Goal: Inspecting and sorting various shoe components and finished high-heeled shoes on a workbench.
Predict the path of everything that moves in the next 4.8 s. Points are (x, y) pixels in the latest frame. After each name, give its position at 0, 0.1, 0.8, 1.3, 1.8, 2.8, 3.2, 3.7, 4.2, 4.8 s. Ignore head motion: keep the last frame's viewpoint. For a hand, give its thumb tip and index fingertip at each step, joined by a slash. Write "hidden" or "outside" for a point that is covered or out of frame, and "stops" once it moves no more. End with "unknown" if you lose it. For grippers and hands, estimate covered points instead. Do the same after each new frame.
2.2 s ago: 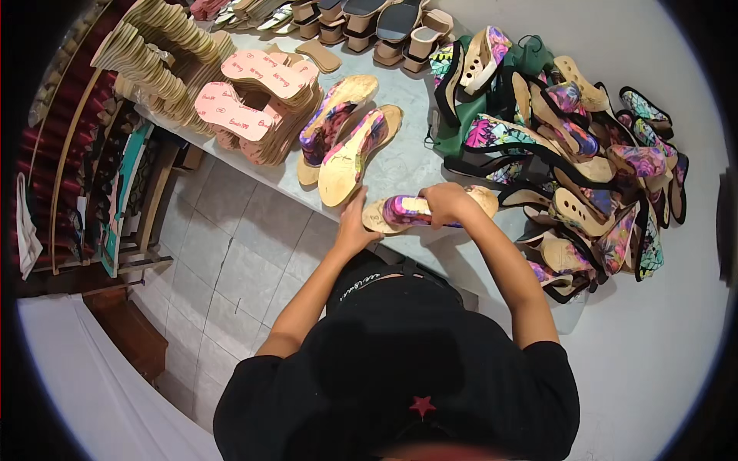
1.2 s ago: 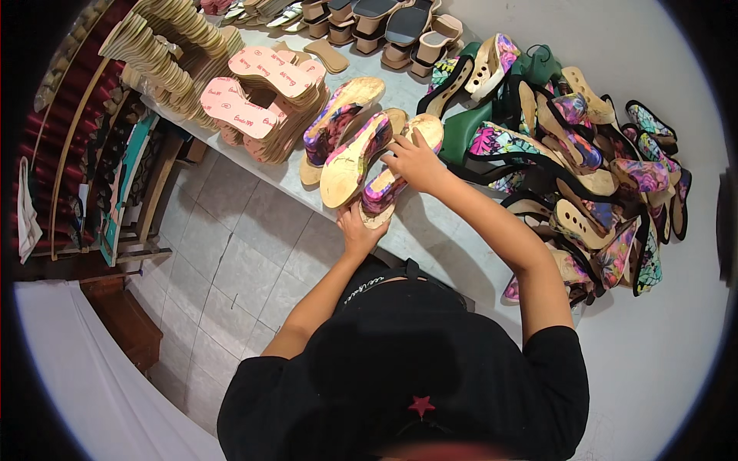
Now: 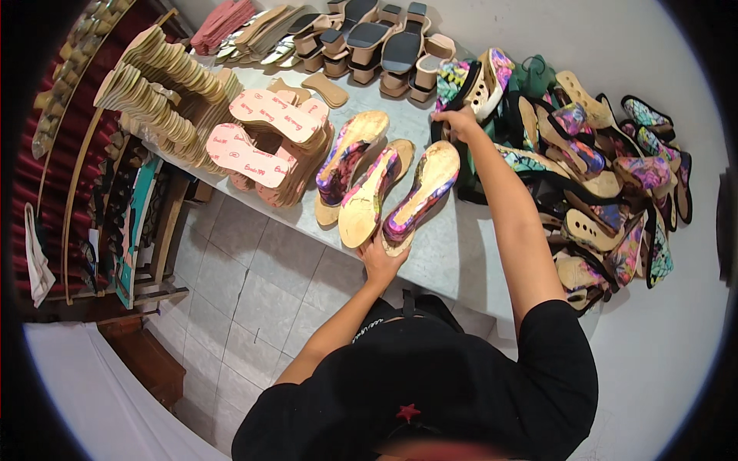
floral wooden wedge sole: (401, 234) (400, 237) (414, 244) (414, 244) (404, 236) (403, 240) (391, 235) stops
black-edged turquoise mosaic wedge sole: (457, 92) (460, 84) (613, 94) (608, 116) hidden hidden hidden hidden hidden hidden
black-edged mosaic wedge sole with pink flower: (539, 168) (539, 168) (539, 168) (539, 168) (539, 168) (539, 168) (539, 168) (528, 169) (526, 172) (535, 183)
black-edged patterned wedge sole: (510, 197) (510, 197) (510, 197) (510, 197) (510, 197) (510, 197) (510, 197) (509, 195) (514, 188) (529, 195)
green plastic shoe last: (467, 171) (467, 171) (467, 171) (467, 171) (467, 171) (467, 171) (467, 171) (464, 145) (472, 143) (487, 146)
left hand: (408, 249)/(382, 223) (407, 249)/(380, 222) (393, 267)/(381, 250) (411, 211)/(400, 194) (417, 210)/(402, 186) (416, 210)/(398, 189) (464, 194)/(460, 170) (467, 187)/(449, 153) (477, 186)/(454, 155) (493, 189)/(489, 151)
right hand: (432, 114)/(445, 113) (433, 104)/(463, 90) (594, 107)/(621, 118) (523, 129)/(521, 129) (431, 181)/(439, 169) (475, 223)/(483, 212) (487, 224)/(488, 222) (485, 197)/(480, 201) (508, 200)/(502, 204) (520, 182)/(520, 186)

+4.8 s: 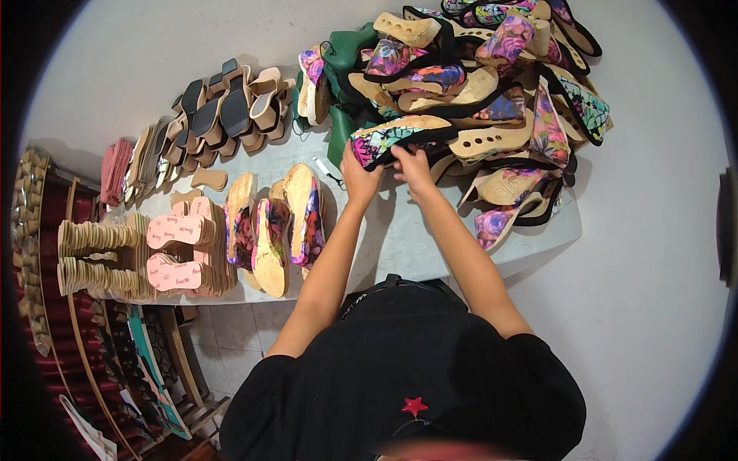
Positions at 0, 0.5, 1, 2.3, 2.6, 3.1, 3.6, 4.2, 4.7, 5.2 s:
black-edged mosaic wedge sole with pink flower: (400, 138) (455, 120) (480, 97) (473, 125) stops
pink and purple rose wedge sole: (502, 222) (502, 222) (502, 222) (499, 219) (498, 226) (495, 246) (536, 244) (535, 225) (443, 238) (431, 246)
pink and purple rose wedge sole: (509, 184) (509, 184) (509, 184) (522, 184) (525, 183) (536, 190) (544, 201) (434, 227) (341, 249) (351, 252)
left hand: (378, 167)/(350, 140) (392, 168)/(363, 141) (395, 170)/(351, 140) (487, 211)/(496, 187) (493, 211)/(506, 175) (503, 210)/(506, 172) (502, 223)/(506, 209) (399, 274)/(402, 251) (367, 265)/(363, 243) (385, 224)/(362, 195)
right hand: (392, 146)/(402, 147) (449, 113)/(459, 117) (492, 100)/(487, 112) (483, 219)/(505, 224) (487, 221)/(488, 225) (491, 250)/(490, 242) (536, 245)/(530, 235) (532, 226)/(527, 220) (466, 244)/(447, 217) (450, 245)/(440, 232)

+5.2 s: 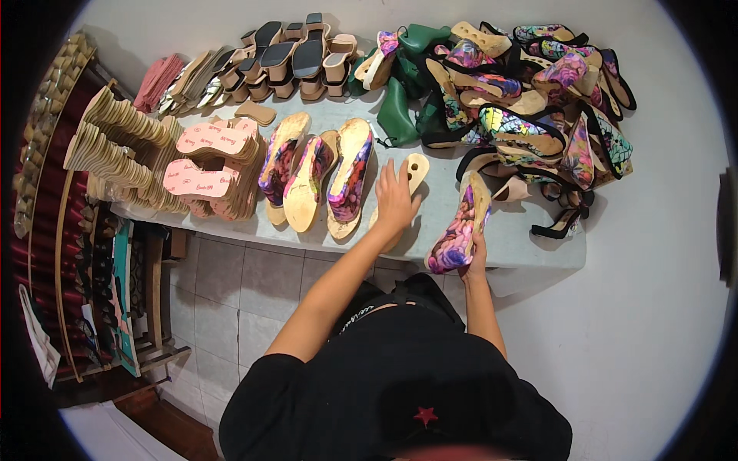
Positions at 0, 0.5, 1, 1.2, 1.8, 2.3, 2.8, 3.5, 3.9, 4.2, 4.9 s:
pink and purple rose wedge sole: (460, 225) (471, 202) (450, 179) (443, 173) (447, 241) (468, 239) (407, 191) (389, 216) (379, 220) (377, 222) (373, 216)
pink and purple rose wedge sole: (401, 194) (423, 201) (425, 200) (406, 201) (407, 180) (407, 180) (407, 180) (389, 177) (389, 184) (385, 185) (377, 178)
left hand: (419, 197)/(408, 163) (415, 173)/(402, 149) (382, 228)/(380, 231) (372, 235)/(370, 239) (405, 241)/(379, 224) (456, 259)/(463, 218) (419, 215)/(410, 186) (390, 235)/(361, 215) (391, 228)/(378, 209) (388, 238)/(376, 219) (384, 235)/(374, 216)
right hand: (475, 230)/(467, 218) (480, 209)/(475, 195) (463, 188)/(458, 170) (459, 178)/(449, 163) (460, 192)/(450, 195) (451, 209)/(443, 217) (457, 182)/(445, 156) (402, 191)/(379, 187) (397, 196)/(370, 190) (398, 197)/(369, 185) (396, 188)/(370, 181)

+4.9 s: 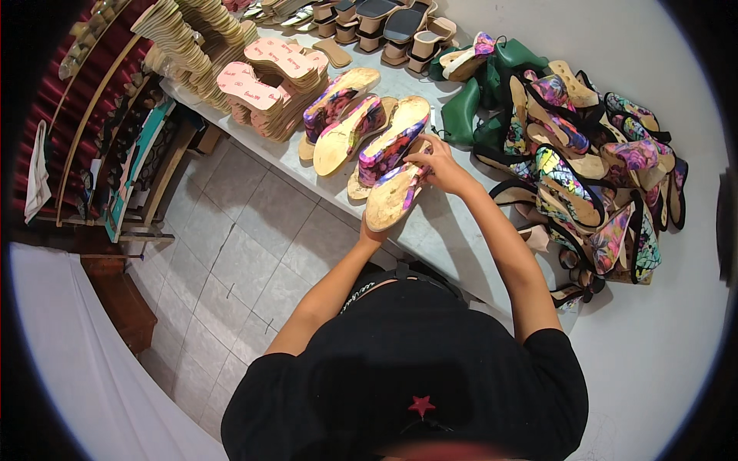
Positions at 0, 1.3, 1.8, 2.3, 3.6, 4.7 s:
black-edged pink floral wedge sole: (551, 92) (551, 92) (562, 104) (557, 78) (450, 195) (445, 177)
black-edged red and blue floral wedge sole: (562, 131) (562, 131) (562, 131) (551, 123) (569, 119) (475, 225)
left hand: (397, 216)/(396, 195) (478, 175)/(477, 170) (539, 110)/(564, 92) (557, 71)/(556, 49) (433, 205)/(426, 202) (349, 203)/(349, 211)
right hand: (429, 179)/(408, 161) (557, 222)/(580, 218) (553, 187)/(580, 173) (556, 151)/(566, 126) (605, 160)/(600, 151) (453, 252)/(474, 266)

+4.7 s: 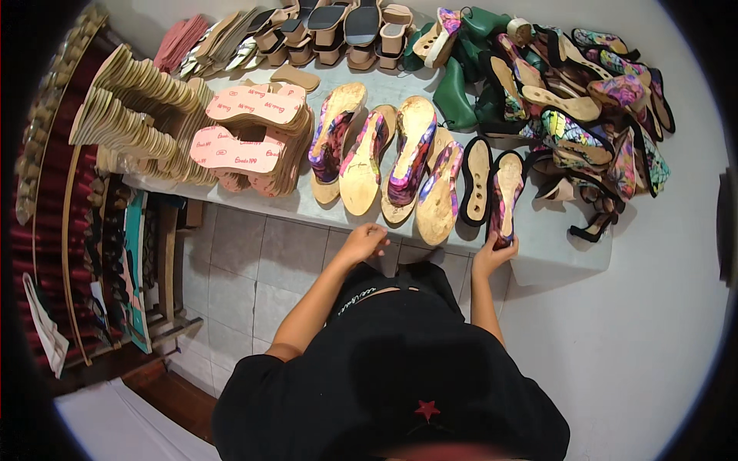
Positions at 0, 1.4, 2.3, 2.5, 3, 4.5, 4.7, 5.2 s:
pink and purple rose wedge sole: (439, 192) (442, 193) (424, 188) stops
pink and purple rose wedge sole: (438, 150) (435, 153) (427, 146) (425, 144) (427, 142) (426, 139) (427, 141) (430, 147)
left hand: (386, 227)/(386, 233) (388, 215)/(386, 220) (373, 191)/(364, 179) (372, 192)/(363, 181) (362, 209)/(351, 200) (382, 207)/(380, 206) (376, 229)/(370, 234) (463, 235)/(451, 228)
right hand: (496, 232)/(517, 235) (441, 164)/(446, 175) (427, 156)/(419, 165) (426, 155)/(417, 165) (425, 159)/(439, 171) (415, 164)/(448, 154) (452, 164)/(486, 155) (496, 199)/(510, 199)

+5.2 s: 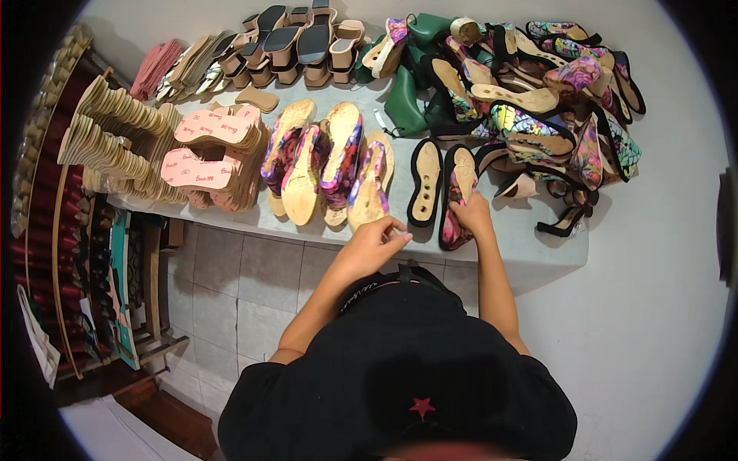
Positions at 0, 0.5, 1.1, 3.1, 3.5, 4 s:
black-edged pink floral wedge sole: (424, 182) (428, 182) (449, 218) (404, 219) (404, 218) (398, 214)
black-edged red and blue floral wedge sole: (458, 196) (482, 167) (494, 164) (414, 159) (409, 158) (405, 152)
left hand: (407, 237)/(399, 232) (432, 221)/(421, 191) (419, 218)/(439, 189) (419, 239)/(388, 216) (416, 231)/(387, 207) (411, 229)/(387, 210)
right hand: (453, 202)/(469, 201) (488, 169)/(483, 167) (499, 171)/(495, 159) (399, 184)/(421, 150) (391, 196)/(410, 150) (385, 185)/(404, 147)

